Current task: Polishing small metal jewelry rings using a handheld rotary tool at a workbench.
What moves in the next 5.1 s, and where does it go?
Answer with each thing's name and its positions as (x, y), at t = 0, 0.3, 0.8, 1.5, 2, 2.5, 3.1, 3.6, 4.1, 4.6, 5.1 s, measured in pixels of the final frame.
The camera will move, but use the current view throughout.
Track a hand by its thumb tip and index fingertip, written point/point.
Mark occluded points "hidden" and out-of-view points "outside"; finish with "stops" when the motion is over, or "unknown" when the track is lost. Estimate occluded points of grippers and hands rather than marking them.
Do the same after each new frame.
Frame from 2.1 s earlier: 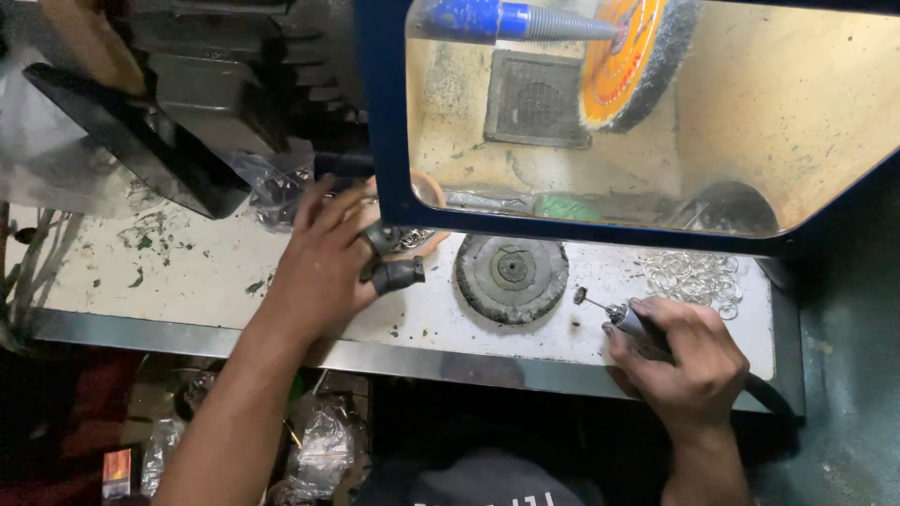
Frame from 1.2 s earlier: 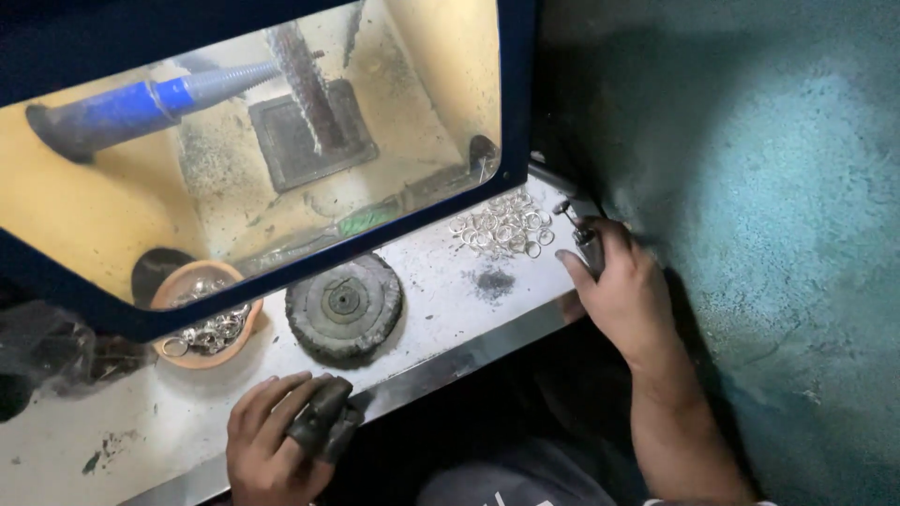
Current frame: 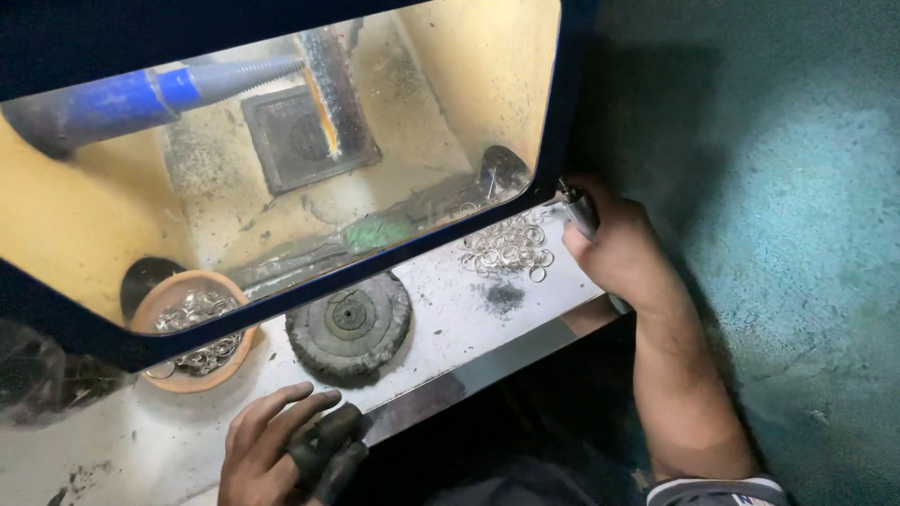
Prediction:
grey rotary tool handpiece: (582, 212) (569, 212) (581, 221) (570, 197) (566, 191) (586, 210) (588, 230) (585, 247) (583, 253) (377, 337) (389, 316)
left hand: (355, 452)/(345, 408) (359, 439)/(352, 404) (364, 448)/(371, 421) (341, 454)/(346, 420) (362, 463)/(361, 431) (363, 454)/(351, 412) (322, 450)/(330, 439) (356, 463)/(346, 430) (346, 474)/(334, 432) (352, 461)/(347, 425) (344, 448)/(335, 410)
right hand: (572, 226)/(563, 182) (549, 223)/(544, 184) (559, 230)/(570, 188) (534, 201)/(545, 171) (527, 198)/(546, 189) (559, 221)/(576, 177) (565, 240)/(582, 186) (560, 260)/(575, 199) (560, 265)/(564, 223) (372, 353)/(390, 329) (390, 345)/(366, 302)

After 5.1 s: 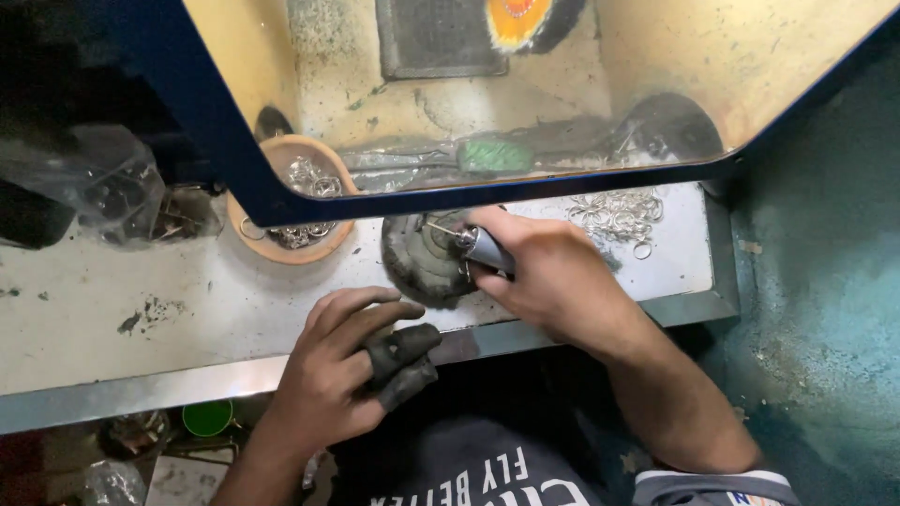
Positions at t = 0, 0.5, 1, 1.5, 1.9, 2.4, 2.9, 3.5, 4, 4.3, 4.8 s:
grey rotary tool handpiece: (487, 249) (531, 230) (509, 262) (537, 260) (591, 220) (588, 213) (555, 278) (533, 278) stops
left hand: (429, 368)/(430, 329) (452, 309)/(443, 285) (458, 310)/(437, 282) (464, 299)/(448, 278) (444, 297)/(447, 287) (443, 295)/(446, 287) (435, 295)/(444, 289) (439, 304)/(441, 300) (447, 297)/(443, 298) (437, 303)/(443, 295) (445, 300)/(435, 301)
right hand: (480, 278)/(467, 227) (494, 273)/(529, 232) (480, 279)/(475, 217) (506, 272)/(535, 227) (565, 217)/(597, 196) (561, 204)/(585, 189) (522, 295)/(549, 268) (507, 295)/(529, 264) (507, 295)/(525, 263) (508, 300)/(525, 264) (511, 303)/(527, 263)

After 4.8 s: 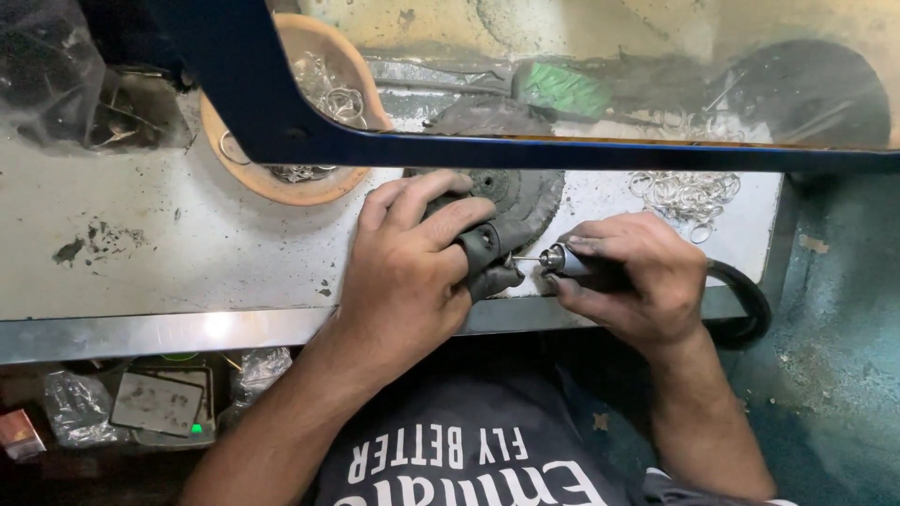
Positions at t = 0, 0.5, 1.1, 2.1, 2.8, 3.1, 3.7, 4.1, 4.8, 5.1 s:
left hand: (475, 272)/(464, 273) (515, 272)/(493, 247) (502, 267)/(480, 259) (516, 273)/(508, 238) (498, 269)/(493, 247) (503, 270)/(492, 245) (495, 267)/(506, 235) (513, 273)/(497, 245) (508, 273)/(487, 254) (480, 275)/(479, 262)

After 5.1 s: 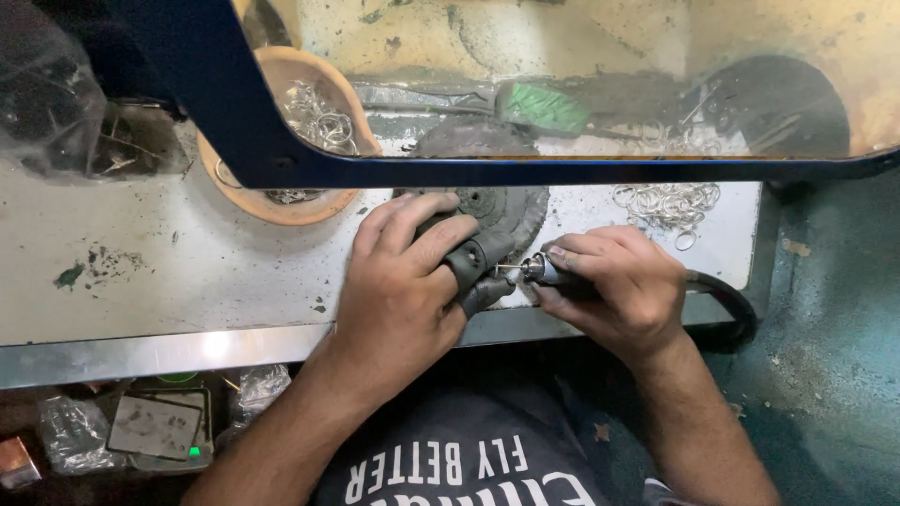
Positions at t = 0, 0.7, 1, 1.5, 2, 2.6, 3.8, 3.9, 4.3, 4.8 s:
grey rotary tool handpiece: (564, 273) (568, 273) (570, 269) (565, 275) (565, 274) (565, 273) (648, 256) (647, 257) (642, 261) (669, 269)
left hand: (467, 287)/(466, 274) (500, 285)/(470, 272) (481, 283)/(466, 277) (464, 284)/(467, 274) (475, 283)/(466, 270) (498, 287)/(474, 261) (486, 289)/(462, 262) (498, 293)/(458, 267) (326, 224)/(263, 210) (376, 322)/(316, 255)
right hand: (534, 282)/(561, 253) (530, 286)/(569, 254) (533, 280)/(569, 249) (531, 292)/(562, 257) (538, 293)/(563, 255) (539, 293)/(561, 254) (615, 257)/(664, 244) (618, 256)/(660, 243) (615, 258)/(657, 244) (634, 277)/(689, 247)

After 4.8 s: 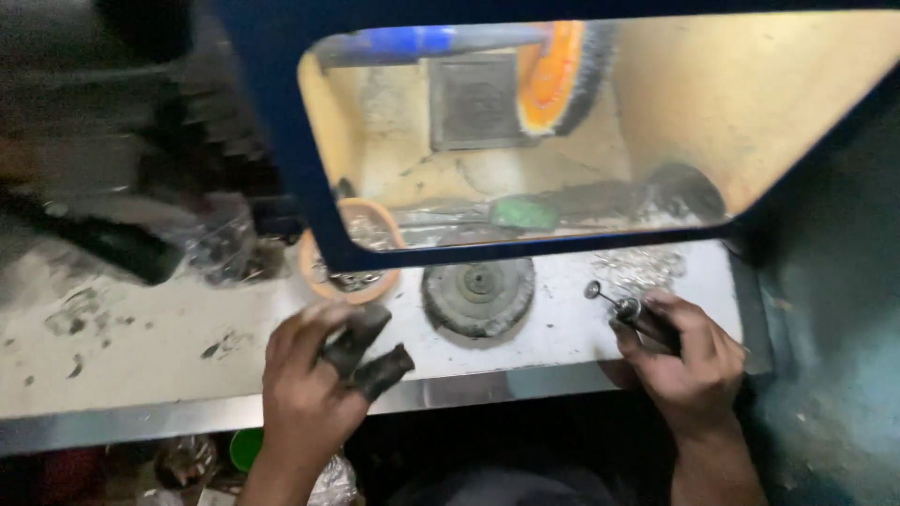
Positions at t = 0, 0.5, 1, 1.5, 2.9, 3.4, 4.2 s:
grey rotary tool handpiece: (645, 320) (741, 322) (708, 306) (596, 316) (568, 296) (598, 265) (600, 275)
left hand: (410, 364)/(370, 315) (510, 372)/(498, 330) (509, 370)/(498, 335) (503, 371)/(489, 342) (494, 351)/(484, 323) (512, 347)/(494, 317) (513, 351)/(485, 323)
right hand: (618, 329)/(658, 301) (701, 322)/(741, 297) (686, 310)/(704, 288) (569, 328)/(575, 317) (520, 328)/(567, 268) (566, 255)/(595, 234) (567, 283)/(615, 269)

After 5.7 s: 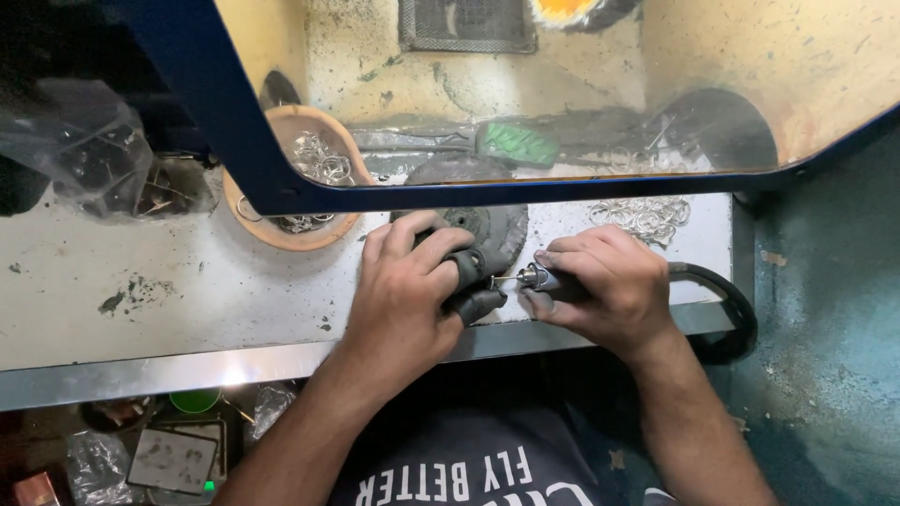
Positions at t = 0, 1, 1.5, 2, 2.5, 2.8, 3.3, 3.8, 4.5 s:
left hand: (466, 304)/(455, 287) (498, 305)/(467, 278) stops

